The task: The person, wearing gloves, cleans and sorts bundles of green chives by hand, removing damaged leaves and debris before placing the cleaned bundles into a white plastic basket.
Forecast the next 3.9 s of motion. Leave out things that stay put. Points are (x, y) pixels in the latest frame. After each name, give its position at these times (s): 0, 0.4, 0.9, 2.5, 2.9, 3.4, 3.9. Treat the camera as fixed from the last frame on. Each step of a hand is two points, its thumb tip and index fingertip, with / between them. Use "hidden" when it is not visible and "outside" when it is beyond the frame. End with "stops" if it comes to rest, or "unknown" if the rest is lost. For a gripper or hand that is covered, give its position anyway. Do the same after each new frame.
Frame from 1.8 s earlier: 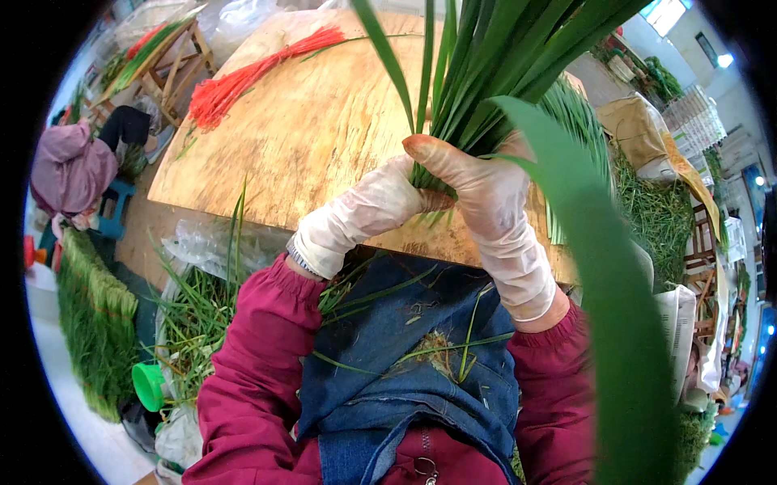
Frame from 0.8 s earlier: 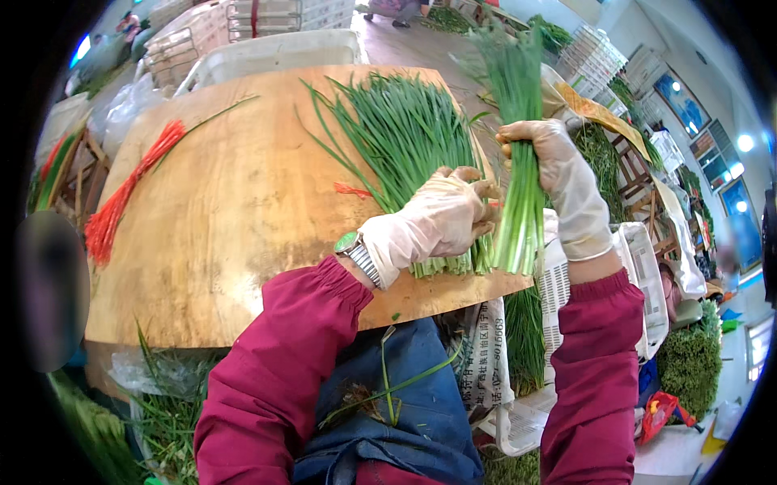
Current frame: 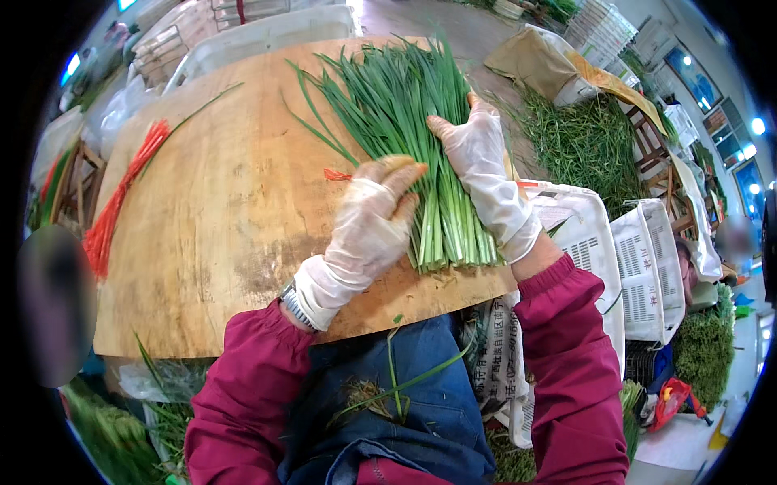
bunch of trimmed green chives: (452, 158) (455, 152) (473, 182) hidden hidden hidden hidden
large bunch of chives with muddy root ends: hidden hidden (555, 314) (555, 314) (522, 244) (518, 240) (537, 255)
left hand: (408, 198)/(417, 172) (371, 231)/(376, 206) (435, 344)/(450, 333) (494, 341)/(493, 332) (495, 341)/(495, 334) (492, 345)/(492, 340) (511, 352)/(517, 343)
right hand: (431, 119)/(473, 97) (430, 102)/(471, 93) (622, 160)/(598, 157) (488, 229)/(504, 231) (465, 248)/(478, 245) (465, 245)/(469, 247) (510, 258)/(512, 252)

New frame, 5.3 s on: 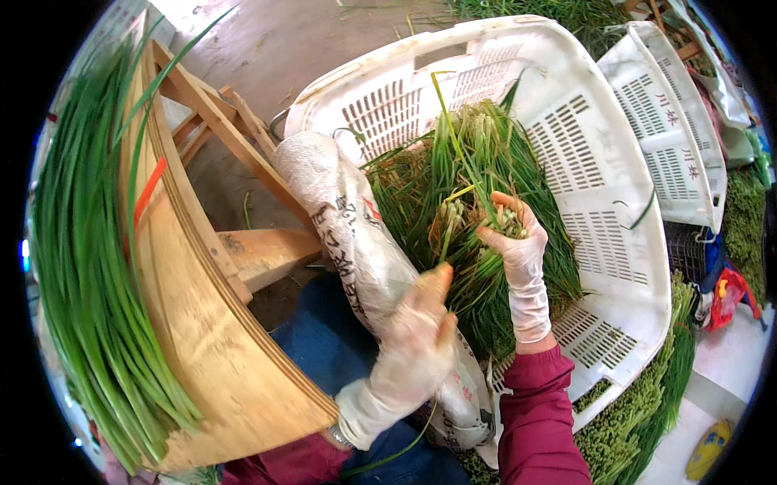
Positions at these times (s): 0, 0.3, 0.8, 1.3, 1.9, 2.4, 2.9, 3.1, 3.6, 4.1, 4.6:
large bunch of chives with muddy root ends: (486, 255) (485, 274) (498, 288) (516, 326) hidden outside (182, 472) (180, 476) outside hidden hidden
left hand: (450, 315)/(449, 269) (466, 229)/(451, 218) (517, 292)/(507, 263) (502, 318)/(497, 311) unknown
right hand: (481, 231)/(495, 200) (477, 272)/(496, 231) (469, 299)/(533, 248) (524, 324)/(554, 297) unknown

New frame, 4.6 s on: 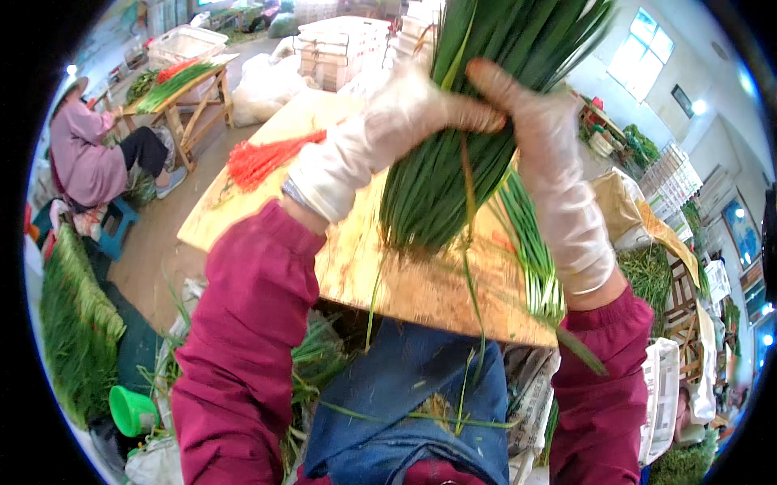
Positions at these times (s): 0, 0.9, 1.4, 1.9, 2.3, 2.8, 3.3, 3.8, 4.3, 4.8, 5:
large bunch of chives with muddy root ends: (474, 109) (468, 141) (491, 139) (503, 153) (502, 149) (514, 119) (440, 147) (437, 139) (448, 134) (467, 136) (470, 133)
left hand: (492, 128)/(485, 82) (419, 140)/(401, 106) (294, 413)/(261, 365) (272, 358)/(266, 356) (351, 352)/(343, 347) (289, 404)/(267, 391) (272, 361)/(268, 348) (430, 235)/(397, 216) (448, 239)/(426, 215) (417, 241)/(408, 226) (420, 279)/(406, 250)
right hand: (478, 75)/(481, 68) (472, 39)/(473, 41) (552, 75)/(554, 85) (564, 93)/(566, 101) (562, 96)/(563, 104) (544, 64)/(548, 73) (506, 22)/(517, 32) (468, 37)/(485, 44) (482, 34)/(498, 42) (493, 38)/(510, 49) (513, 47)/(528, 59)

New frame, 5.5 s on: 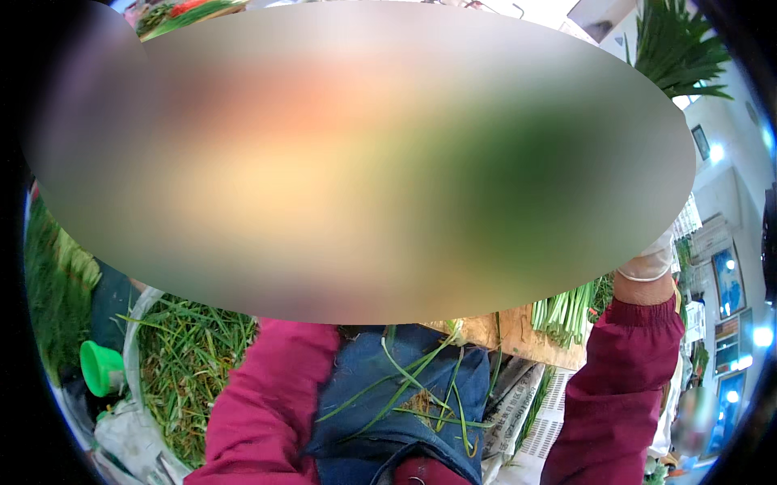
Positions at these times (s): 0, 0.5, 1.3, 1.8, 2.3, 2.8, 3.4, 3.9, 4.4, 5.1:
large bunch of chives with muddy root ends: (534, 152) (534, 160) (522, 146) (521, 161) (540, 130) (543, 170) (571, 149) (566, 153) (526, 162) (523, 172)
left hand: (409, 188)/(404, 178) (458, 226)/(446, 202) (479, 231)/(456, 208) (477, 248)/(474, 217) (476, 222)/(472, 196) (504, 253)/(486, 212) (453, 253)/(445, 224) (454, 244)/(443, 213) (489, 286)/(487, 276) (380, 287)/(393, 295)
right hand: (613, 78)/(616, 97) (628, 107)/(630, 115) (608, 127)/(608, 129) (591, 79)/(596, 92) (642, 78)/(645, 94) (622, 93)/(632, 101) (665, 75)/(665, 89) (636, 71)/(640, 84) (608, 61)/(613, 80) (613, 94)/(620, 104)

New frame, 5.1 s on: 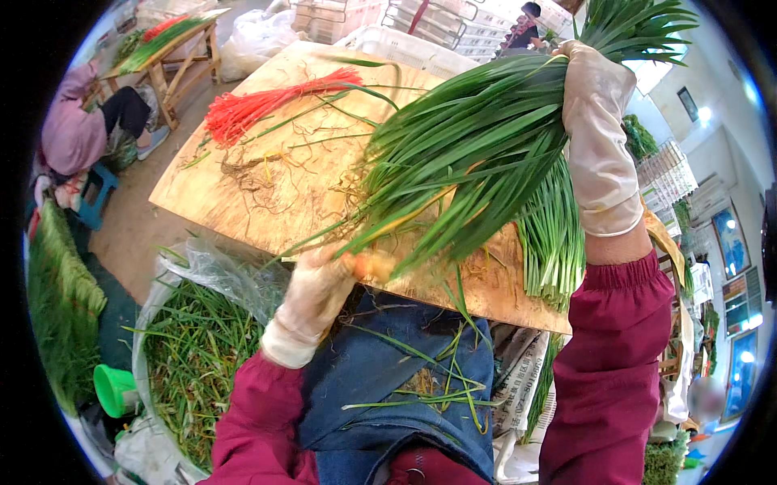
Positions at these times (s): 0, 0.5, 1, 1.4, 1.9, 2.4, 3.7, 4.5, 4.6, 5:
large bunch of chives with muddy root ends: (486, 139) (495, 150) (500, 145) (510, 150) (504, 151) (502, 150) (508, 158) (518, 157) (519, 156) (509, 161)
left hand: (352, 262)/(368, 270) (286, 341)/(258, 284) (372, 265)/(369, 252) (187, 379)/(189, 374) (413, 258)/(386, 225) (307, 291)/(310, 298) (270, 358)/(272, 356) (454, 255)/(436, 226) (448, 254)/(436, 225) (413, 239)/(405, 222)
right hand: (564, 50)/(575, 59) (569, 47)/(581, 54) (564, 50)/(573, 64) (597, 45)/(589, 41) (584, 48)/(592, 61) (587, 49)/(594, 63) (583, 50)/(586, 67) (616, 89)/(613, 82) (617, 82)/(614, 80) (602, 66)/(606, 80)

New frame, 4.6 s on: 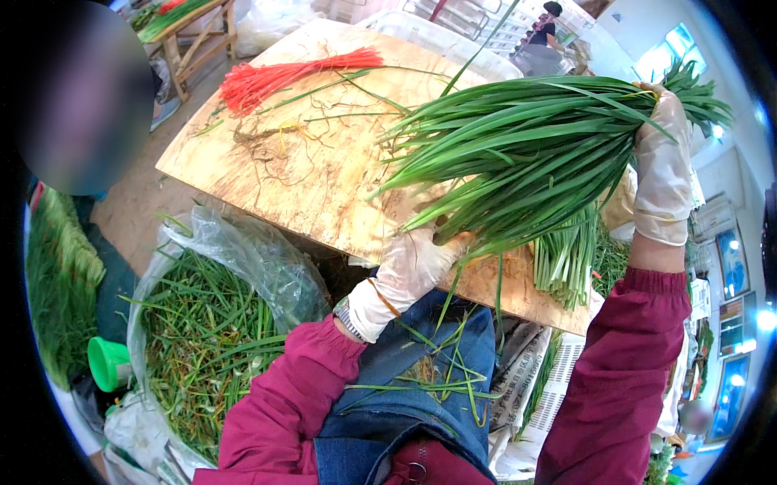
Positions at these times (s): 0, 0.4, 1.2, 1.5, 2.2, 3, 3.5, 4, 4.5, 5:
large bunch of chives with muddy root ends: (540, 145) (531, 149) (514, 153) (525, 147) (518, 164) (528, 164) (538, 166) (524, 167) (527, 156) (520, 157)
left hand: (462, 238)/(451, 208) (427, 220)/(420, 202) (346, 258)/(342, 248) (159, 351)/(159, 348) (407, 269)/(407, 256) (374, 294)/(368, 261) (392, 320)/(387, 315) (327, 314)/(331, 316) (437, 310)/(465, 288) (511, 266)/(506, 261)
right hand: (640, 84)/(637, 82) (627, 66)/(629, 80) (612, 45)/(614, 58) (615, 43)/(618, 55) (611, 62)/(609, 73) (624, 77)/(622, 83) (623, 84)/(627, 82) (635, 77)/(635, 72) (632, 61)/(633, 60) (631, 58)/(633, 60)

